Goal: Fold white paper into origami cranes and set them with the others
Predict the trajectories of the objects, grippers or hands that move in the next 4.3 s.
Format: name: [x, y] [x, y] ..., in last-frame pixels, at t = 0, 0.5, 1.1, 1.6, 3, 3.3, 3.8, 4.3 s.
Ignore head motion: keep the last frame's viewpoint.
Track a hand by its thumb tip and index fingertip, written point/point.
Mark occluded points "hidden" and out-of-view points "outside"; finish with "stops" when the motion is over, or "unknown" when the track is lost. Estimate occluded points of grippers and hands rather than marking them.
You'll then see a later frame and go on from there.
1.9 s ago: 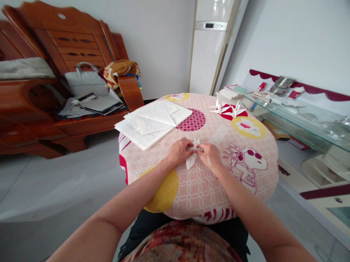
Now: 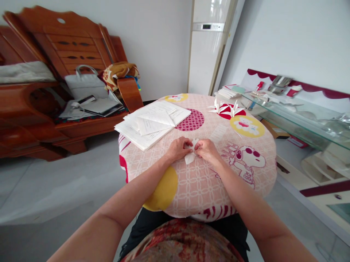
left hand: [190, 150]/[191, 146] [185, 149]/[192, 146] [187, 154]/[193, 149] [189, 147]/[193, 147] [193, 143]/[190, 143] [191, 144]/[191, 142] [195, 143]/[192, 145] [195, 143]/[191, 145]
right hand: [196, 151]/[195, 151] [197, 153]/[194, 152] [199, 154]/[190, 151] [197, 154]/[188, 150] [197, 143]/[196, 144] [199, 144]/[196, 144] [199, 145]/[193, 149] [201, 143]/[195, 141]

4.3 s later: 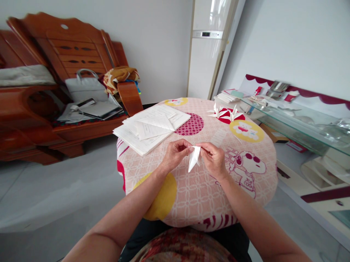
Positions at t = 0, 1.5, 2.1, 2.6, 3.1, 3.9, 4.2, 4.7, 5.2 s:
white origami paper crane: [194, 157] [195, 158] [190, 156] [193, 156] [192, 155] [193, 156] [191, 155] [194, 149] [194, 150]
right hand: [201, 149]/[195, 147] [198, 147]/[198, 151] [193, 151]/[193, 156] [194, 151]/[195, 156] [195, 150]/[193, 155] [194, 150]/[192, 157] [195, 149]/[194, 152] [198, 149]/[194, 145] [197, 150]/[197, 151]

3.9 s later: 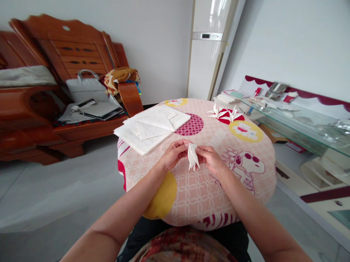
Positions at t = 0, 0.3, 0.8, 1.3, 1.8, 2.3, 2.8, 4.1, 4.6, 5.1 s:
white origami paper crane: [192, 156] [191, 155] [194, 149] [194, 150] [194, 147] [196, 153] [198, 155] [193, 152] [192, 153] [192, 156]
right hand: [194, 149]/[192, 156] [195, 149]/[194, 152] [198, 148]/[194, 145] [197, 149]/[197, 151] [196, 148]/[196, 146] [196, 149]/[199, 150] [197, 151]/[199, 150] [197, 152]/[196, 154] [196, 152]/[195, 154] [196, 149]/[193, 154]

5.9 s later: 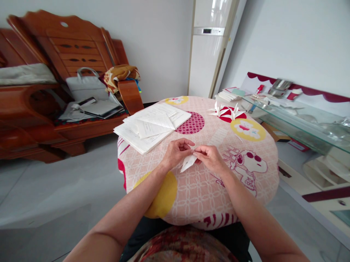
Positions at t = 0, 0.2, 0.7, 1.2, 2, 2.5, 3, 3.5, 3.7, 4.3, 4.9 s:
white origami paper crane: [189, 161] [189, 162] [194, 145] [193, 139] [187, 142] [189, 147] [192, 147] [194, 148] [193, 149] [189, 150] [191, 146]
left hand: [196, 151]/[194, 146] [196, 152]/[195, 147] [197, 153]/[198, 147] [193, 145]/[191, 147] [194, 147]/[192, 148] [193, 149]/[192, 149] [191, 148]/[193, 148] [191, 149]/[194, 147] [191, 149]/[194, 147] [194, 152]/[193, 152] [197, 151]/[192, 156]
right hand: [193, 154]/[194, 158] [193, 155]/[194, 159] [202, 143]/[200, 146] [200, 146]/[199, 148] [194, 149]/[192, 147] [196, 150]/[194, 148] [201, 148]/[197, 147] [198, 152]/[195, 150] [196, 152]/[194, 150] [196, 152]/[193, 152] [199, 150]/[196, 149]

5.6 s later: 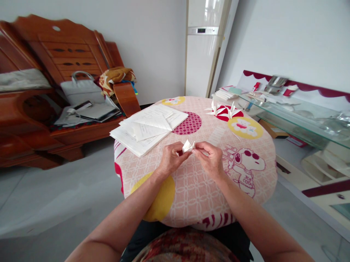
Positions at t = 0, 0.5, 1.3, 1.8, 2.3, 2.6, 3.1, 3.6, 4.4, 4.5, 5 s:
white origami paper crane: [188, 147] [190, 149] [192, 148] [194, 147] [194, 147] [195, 146] [197, 144] [192, 144] [189, 142] stops
left hand: [192, 151]/[186, 157] [194, 157]/[189, 160] [197, 157]/[192, 161] [197, 155]/[193, 161] [193, 147]/[193, 160] [194, 148]/[192, 159] [187, 149]/[188, 147] [188, 149]/[190, 146] [188, 148]/[188, 148] [188, 148]/[188, 147] [187, 145]/[188, 148]
right hand: [194, 150]/[193, 148] [195, 151]/[195, 154] [194, 149]/[196, 153] [192, 150]/[195, 158] [192, 149]/[193, 158] [193, 149]/[194, 157] [195, 147]/[197, 156] [194, 146]/[189, 151] [191, 150]/[188, 153] stops

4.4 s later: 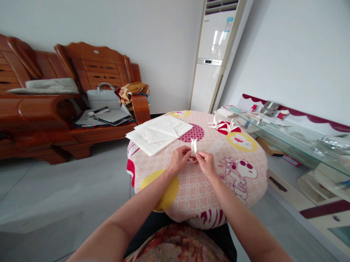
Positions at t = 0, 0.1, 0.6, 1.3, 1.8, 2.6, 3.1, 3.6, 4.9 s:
left hand: [192, 152]/[192, 152] [192, 152]/[192, 152] [191, 149]/[192, 153] [184, 143]/[189, 153] [186, 146]/[189, 153] [190, 150]/[190, 152] [193, 150]/[193, 152] [195, 152]/[196, 151] [194, 143]/[195, 145]
right hand: [195, 154]/[191, 158] [194, 154]/[192, 159] [195, 155]/[192, 159] [195, 156]/[191, 160] [195, 157]/[191, 160] [195, 155]/[191, 153] [195, 153]/[195, 150] [194, 153]/[195, 148] [200, 142]/[198, 147]

